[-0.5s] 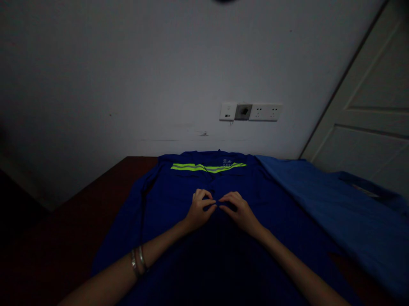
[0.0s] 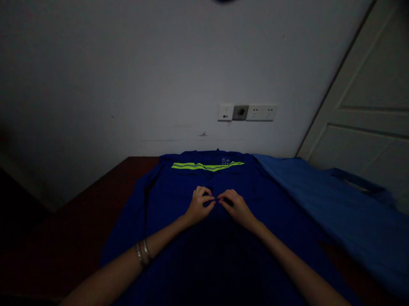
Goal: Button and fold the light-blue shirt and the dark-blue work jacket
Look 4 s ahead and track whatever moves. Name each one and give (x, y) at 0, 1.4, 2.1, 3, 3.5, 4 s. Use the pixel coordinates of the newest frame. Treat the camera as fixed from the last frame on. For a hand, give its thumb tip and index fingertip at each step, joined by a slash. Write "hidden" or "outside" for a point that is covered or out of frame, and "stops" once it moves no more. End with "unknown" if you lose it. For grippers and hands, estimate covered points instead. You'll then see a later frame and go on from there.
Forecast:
dark-blue work jacket with neon stripes: (216, 216) (214, 226) (213, 239) (213, 237) (213, 233) (213, 231)
left hand: (215, 201)/(217, 201) (208, 246)/(212, 245) (208, 244)/(211, 243) (206, 236)/(211, 236) (205, 236)/(211, 234) (205, 239)/(212, 231)
right hand: (221, 201)/(217, 200) (222, 209)/(216, 206) (215, 246)/(211, 236) (221, 239)/(215, 231) (224, 249)/(224, 246) (221, 244)/(223, 242)

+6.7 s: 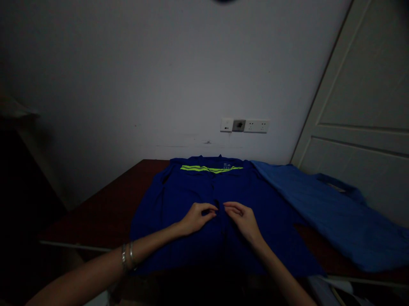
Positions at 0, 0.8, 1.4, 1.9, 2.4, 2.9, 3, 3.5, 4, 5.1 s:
left hand: (215, 215)/(219, 212) (216, 214)/(217, 208) (214, 214)/(217, 208) (214, 213)/(216, 207) (215, 206)/(216, 205) (216, 214)/(216, 214) stops

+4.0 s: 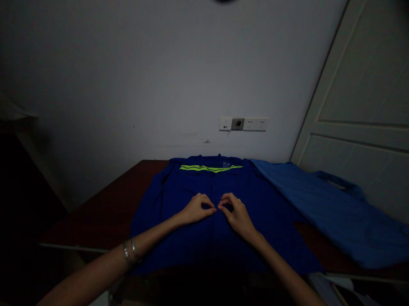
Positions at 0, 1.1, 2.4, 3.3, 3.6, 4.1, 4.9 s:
left hand: (215, 211)/(216, 210) (215, 212)/(217, 213) (217, 206)/(217, 207) (213, 210)/(216, 202) (206, 223)/(210, 218) (203, 250)/(205, 242) (197, 218)/(199, 216)
right hand: (221, 207)/(221, 201) (220, 208)/(218, 209) (222, 202)/(218, 202) (226, 213)/(221, 204) (229, 210)/(224, 203) (227, 220)/(217, 212) (225, 226)/(218, 216)

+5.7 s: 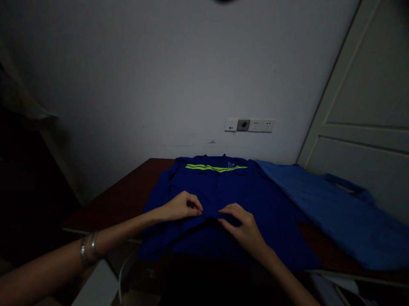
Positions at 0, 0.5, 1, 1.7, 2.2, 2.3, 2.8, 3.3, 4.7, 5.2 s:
left hand: (201, 215)/(202, 214) (217, 217)/(219, 215) (212, 204)/(213, 205) (211, 202)/(213, 202) (221, 213)/(223, 215) (221, 214)/(223, 215) (219, 212)/(224, 213) (218, 212)/(222, 214) (216, 211)/(221, 210) (220, 204)/(221, 209)
right hand: (222, 219)/(219, 214) (223, 218)/(219, 215) (230, 232)/(228, 231) (231, 233)/(224, 230) (234, 205)/(233, 199) (231, 205)/(230, 199) (227, 205)/(225, 199) (226, 206)/(224, 200) (228, 214)/(221, 200) (228, 215)/(220, 199)

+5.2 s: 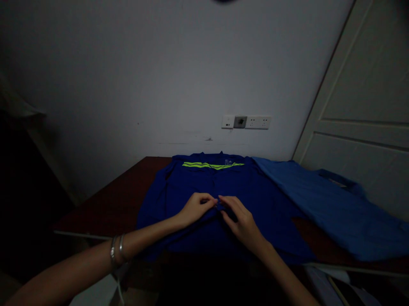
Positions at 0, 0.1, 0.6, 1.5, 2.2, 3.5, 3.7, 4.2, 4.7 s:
dark-blue work jacket with neon stripes: (217, 205) (216, 205) (217, 205) (216, 206) (216, 206) (213, 197) (212, 198) (211, 191) (216, 196)
left hand: (217, 202)/(218, 207) (219, 205)/(220, 209) (217, 210)/(220, 211) (219, 211)/(220, 211) (217, 218)/(218, 216) (157, 184)/(148, 188) (160, 197)/(150, 200) (150, 173)/(149, 174) (193, 136)/(193, 139)
right hand: (226, 213)/(217, 198) (226, 214)/(216, 198) (225, 214)/(220, 206) (221, 203)/(221, 207) (220, 210)/(221, 213) (207, 202)/(206, 208) (202, 198)/(203, 203) (198, 182)/(197, 185) (201, 162)/(205, 152)

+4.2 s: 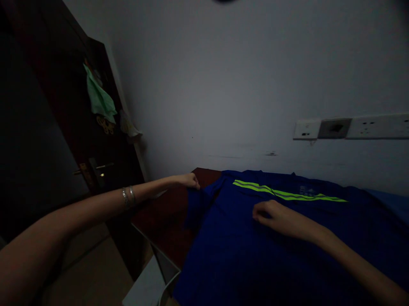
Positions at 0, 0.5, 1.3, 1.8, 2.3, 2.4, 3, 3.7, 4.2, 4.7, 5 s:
dark-blue work jacket with neon stripes: (281, 248) (288, 251) (291, 245) (285, 237) stops
left hand: (198, 190)/(197, 192) (249, 152)/(249, 155) (284, 137)/(285, 141) (283, 197)/(286, 189) (270, 186)/(270, 187) (271, 188)/(271, 189) (274, 195)/(273, 197) (275, 198)/(280, 196) (276, 200)/(278, 200) (267, 186)/(263, 185) (266, 182)/(262, 182)
right hand: (257, 219)/(255, 223) (262, 190)/(268, 174) (280, 190)/(282, 187) (285, 190)/(288, 190) (292, 185)/(288, 183) (289, 187)/(285, 181) (284, 193)/(282, 192) (284, 196)/(280, 194) (283, 196)/(279, 195) (286, 194)/(284, 194) (284, 193)/(283, 193)

